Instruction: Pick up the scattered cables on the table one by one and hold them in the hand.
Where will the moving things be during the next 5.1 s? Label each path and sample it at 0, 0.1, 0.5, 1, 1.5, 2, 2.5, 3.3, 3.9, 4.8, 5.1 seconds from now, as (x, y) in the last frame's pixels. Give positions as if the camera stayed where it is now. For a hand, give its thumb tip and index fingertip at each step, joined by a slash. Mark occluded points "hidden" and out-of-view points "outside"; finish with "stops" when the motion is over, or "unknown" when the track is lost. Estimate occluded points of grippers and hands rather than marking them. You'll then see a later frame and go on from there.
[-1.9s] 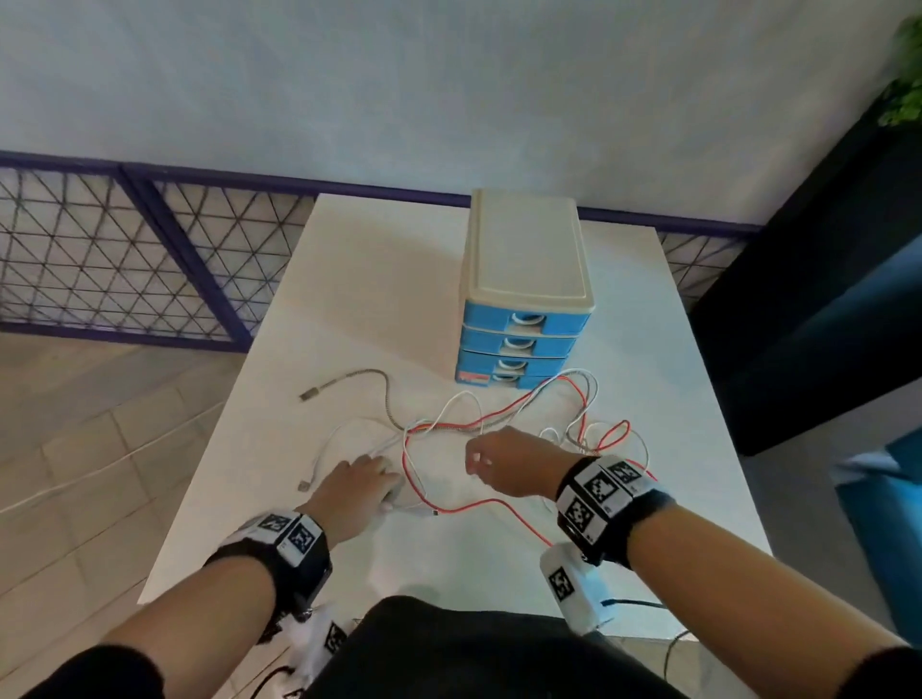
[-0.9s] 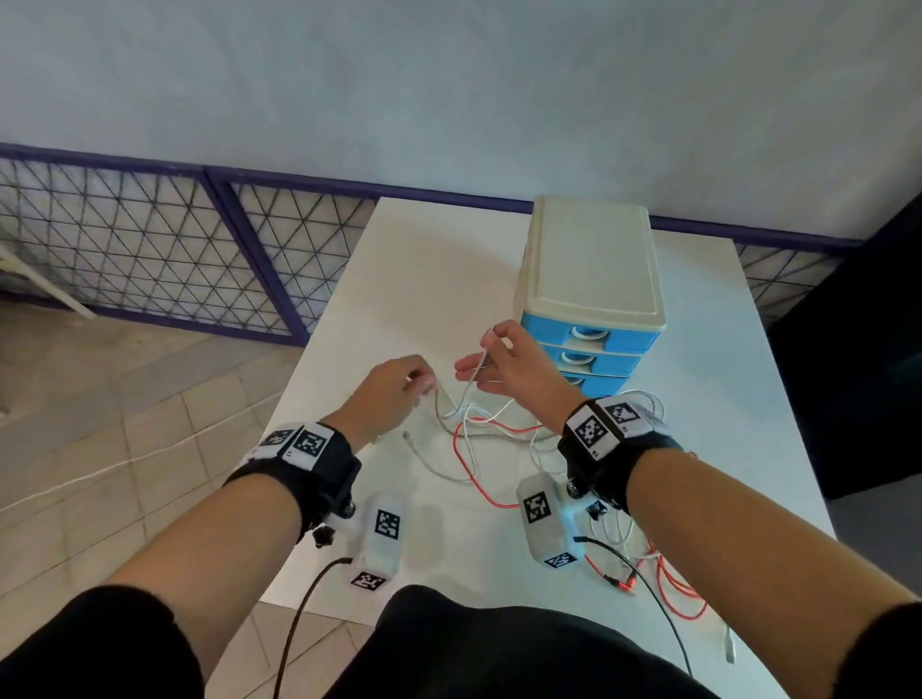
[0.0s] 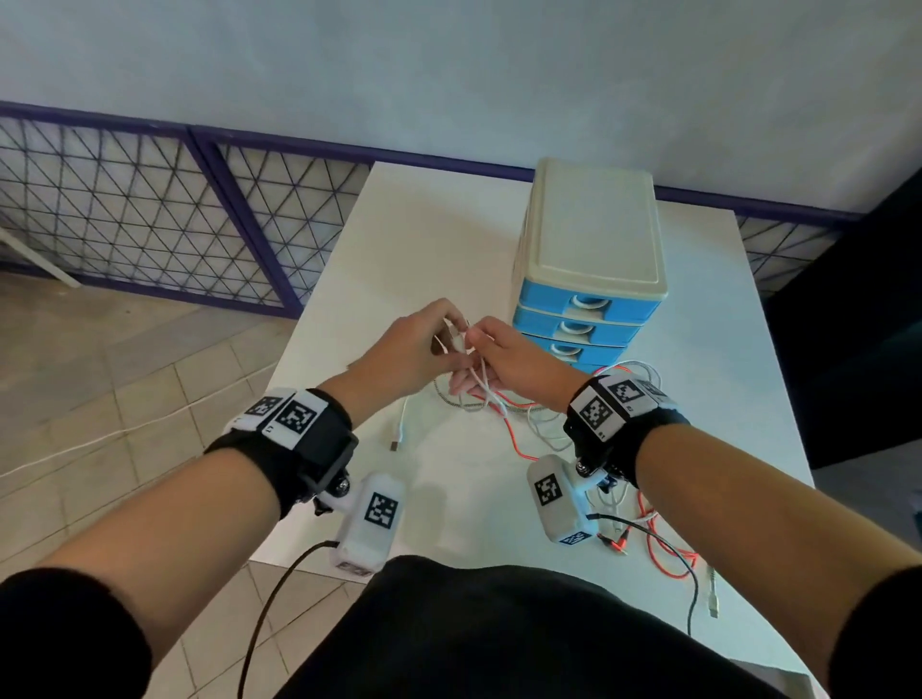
bunch of red, white and grey cables: (504, 411) (509, 409) (520, 407) (542, 397) (539, 404) (539, 399) (545, 401) (527, 386) (533, 401) (526, 382) (539, 395)
left hand: (472, 360)/(463, 333) (475, 341)/(450, 317) (506, 455)/(525, 454) (521, 357)/(527, 380) (474, 294)/(484, 318) (514, 298)/(485, 336) (495, 322)/(499, 331) (527, 294)/(531, 327) (451, 397)/(437, 396) (500, 322)/(513, 338) (544, 417)/(551, 431)
right hand: (467, 328)/(465, 349) (473, 333)/(465, 348) (486, 331)/(477, 338) (504, 308)/(519, 315) (501, 337)/(522, 354) (508, 332)/(519, 361) (521, 346)/(555, 364) (514, 284)/(515, 315) (507, 307)/(510, 319) (502, 274)/(496, 316) (483, 314)/(498, 328)

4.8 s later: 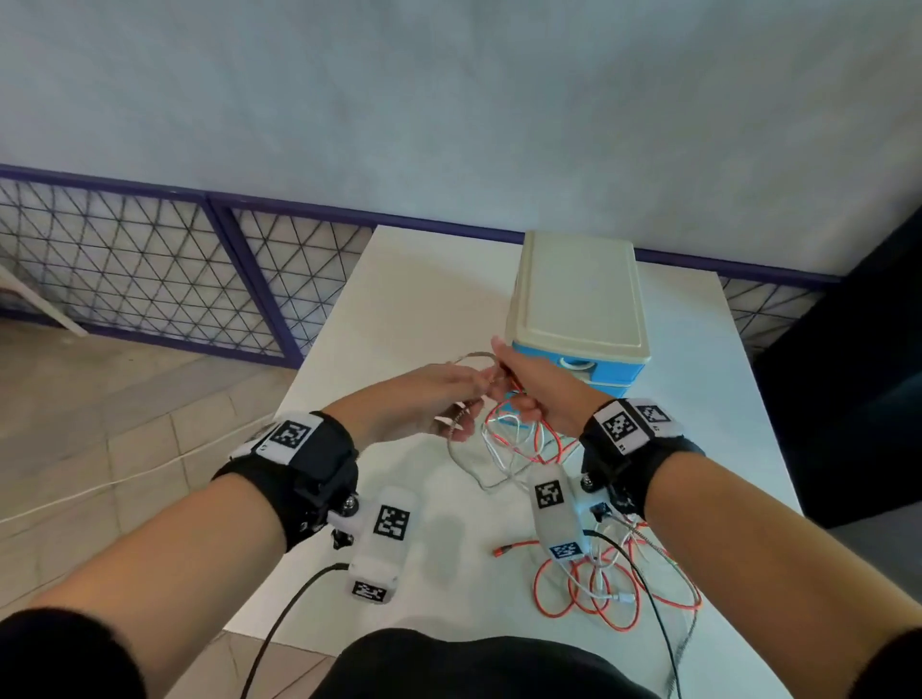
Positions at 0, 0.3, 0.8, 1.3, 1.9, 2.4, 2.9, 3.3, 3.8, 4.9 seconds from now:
bunch of red, white and grey cables: (516, 444) (528, 457) (523, 471) (519, 431) (531, 426) (544, 413) (552, 428) (560, 440) (558, 452) (537, 445)
left hand: (488, 386)/(501, 401) (532, 482)/(540, 496) (405, 447)/(383, 435) (399, 382)/(415, 387) (529, 332)/(497, 329) (496, 411)/(507, 388) (580, 377)/(560, 334) (573, 353)/(566, 381) (574, 376)/(538, 412) (436, 370)/(441, 378)
right hand: (490, 339)/(485, 378) (472, 376)/(487, 390) (479, 382)/(485, 386) (484, 323)/(477, 337) (542, 272)/(519, 295) (581, 215)/(564, 245) (539, 268)/(527, 273) (539, 279)/(523, 289) (565, 274)/(559, 312) (623, 225)/(615, 267)

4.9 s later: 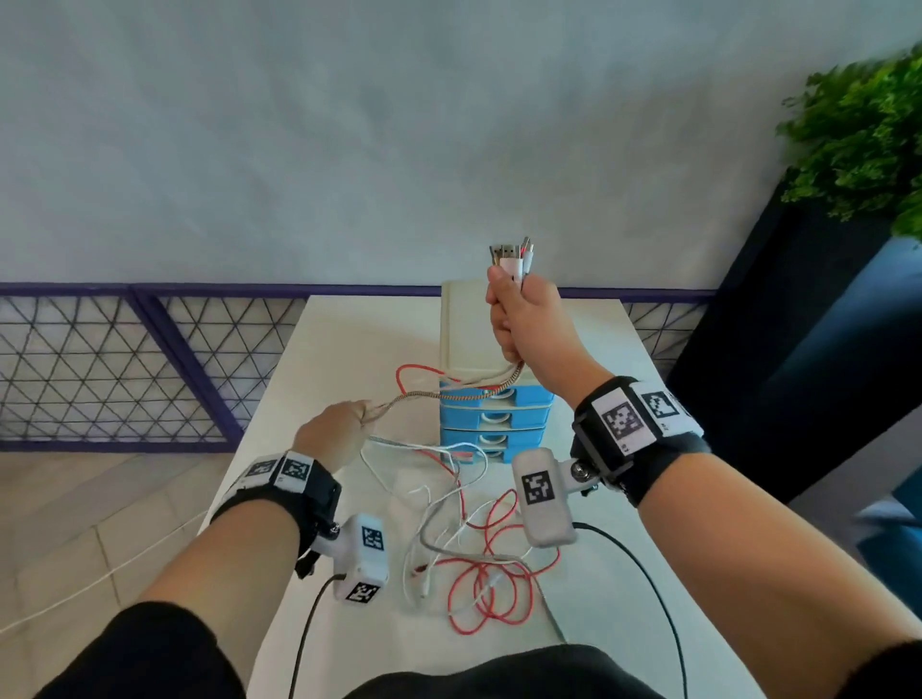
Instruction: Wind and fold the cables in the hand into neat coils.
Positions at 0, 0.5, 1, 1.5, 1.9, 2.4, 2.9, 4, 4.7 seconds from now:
bunch of red, white and grey cables: (468, 468) (447, 455) (444, 467) (463, 461) (454, 464) (465, 465) (472, 453) (485, 418) (501, 396)
left hand: (371, 418)/(377, 425) (407, 354)/(450, 418) (380, 436)/(380, 455) (515, 385)/(502, 403) (464, 374)/(468, 411) (484, 361)/(476, 389) (479, 362)/(478, 375) (484, 353)/(479, 390) (495, 384)/(490, 390)
right hand: (497, 267)/(497, 301) (539, 252)/(536, 284) (533, 242)/(532, 276) (511, 254)/(508, 288) (560, 255)/(560, 291) (492, 327)/(482, 355) (477, 335)/(469, 376) (491, 328)/(490, 346) (468, 337)/(470, 357)

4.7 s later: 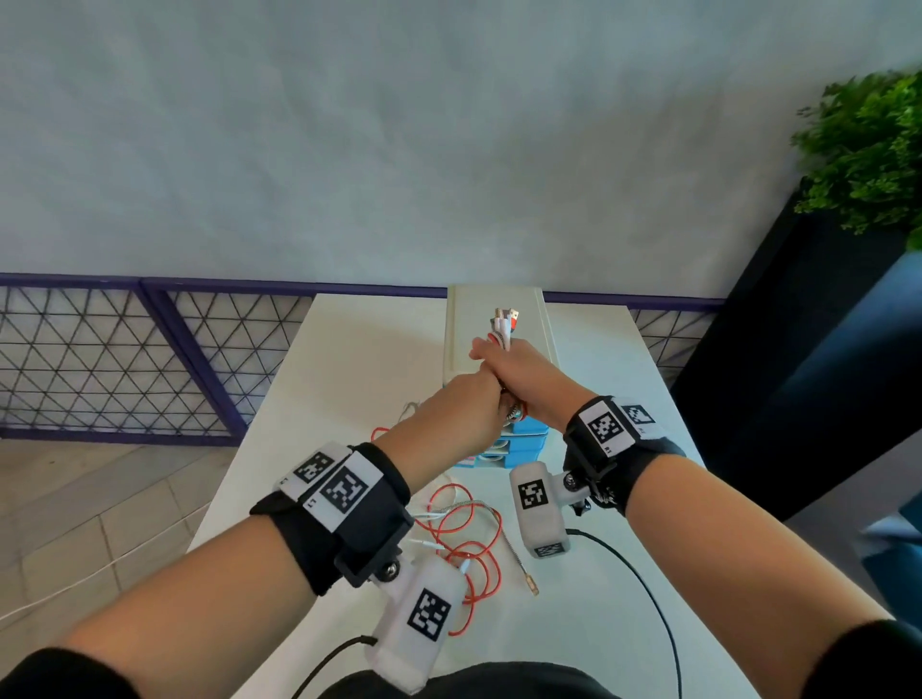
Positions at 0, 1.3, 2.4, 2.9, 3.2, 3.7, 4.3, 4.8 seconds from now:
bunch of red, white and grey cables: (504, 404) (495, 404) (496, 408) (510, 408) (515, 395) (512, 393) (516, 382) (525, 393)
left hand: (498, 392)/(494, 397) (475, 392)/(460, 395) (463, 364)/(471, 405) (504, 393)/(509, 393) (520, 397)/(503, 431) (523, 431)/(515, 450) (453, 462)/(444, 479) (473, 456)/(463, 390)
right hand: (473, 343)/(474, 363) (464, 351)/(464, 379) (494, 335)/(496, 358) (458, 361)/(478, 377) (491, 339)/(495, 358) (504, 309)/(512, 336) (524, 275)/(539, 297) (521, 287)/(541, 313)

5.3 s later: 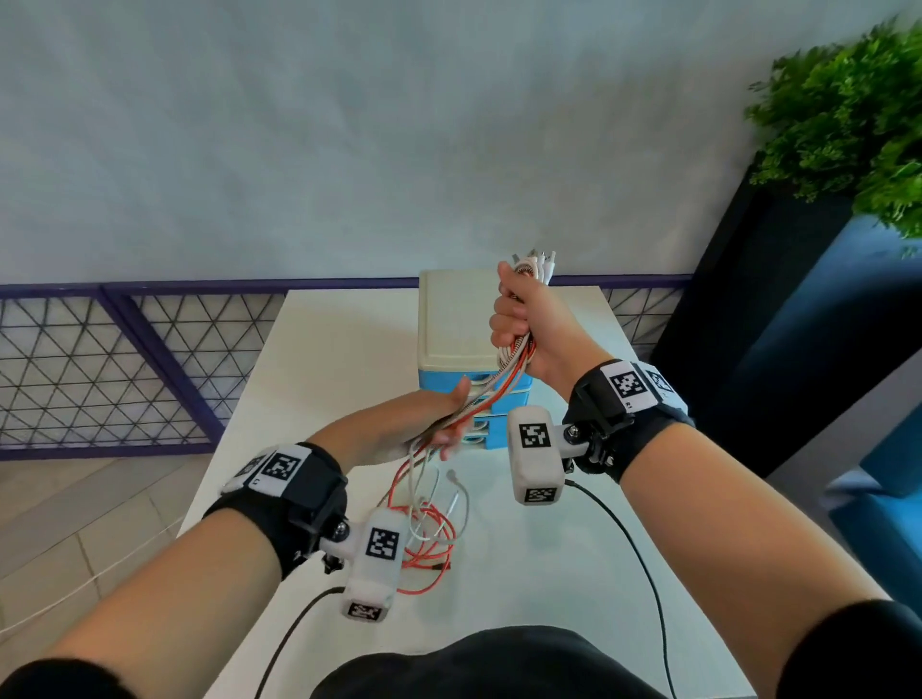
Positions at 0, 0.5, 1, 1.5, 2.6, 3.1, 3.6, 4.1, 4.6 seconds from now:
bunch of red, white and grey cables: (507, 368) (493, 368) (496, 380) (497, 372) (490, 369) (488, 345) (517, 345) (488, 369) (485, 397)
left hand: (474, 378)/(461, 436) (445, 359)/(438, 359) (459, 354)/(450, 333) (460, 340)/(455, 372) (492, 357)/(492, 385) (496, 388)/(484, 421) (455, 412)/(446, 444) (466, 381)/(447, 348) (471, 409)/(450, 352)
right hand: (497, 264)/(514, 293) (462, 318)/(455, 338) (449, 357)/(451, 367) (454, 349)/(462, 360) (455, 343)/(469, 360) (472, 299)/(468, 307) (507, 280)/(523, 300) (439, 333)/(447, 356) (440, 387)/(443, 396)

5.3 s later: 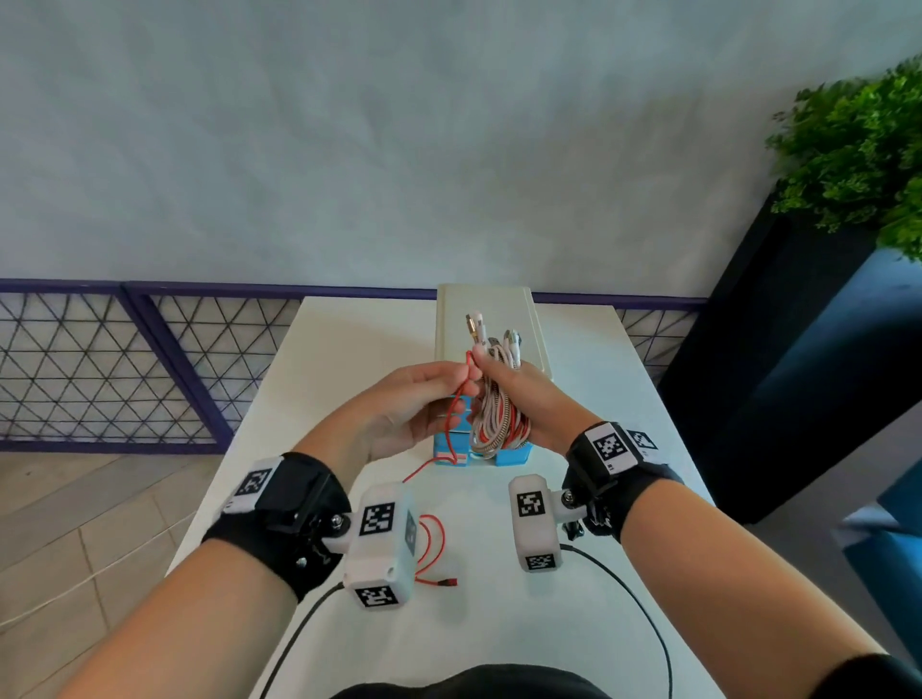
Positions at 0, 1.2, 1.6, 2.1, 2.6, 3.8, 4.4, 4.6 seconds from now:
bunch of red, white and grey cables: (496, 404) (518, 365) (507, 390) (518, 380) (513, 384) (502, 413) (518, 390) (511, 385)
left hand: (467, 372)/(481, 375) (462, 421)/(461, 432) (489, 402)/(470, 347) (485, 358)/(458, 382) (505, 359)/(515, 368) (468, 379)/(467, 390) (475, 367)/(488, 377) (517, 374)/(519, 392)
right hand: (471, 349)/(468, 378) (488, 330)/(490, 342) (456, 368)/(461, 380) (481, 357)/(487, 370) (490, 319)/(493, 373) (463, 392)/(461, 403) (491, 332)/(491, 361) (488, 323)/(476, 364)

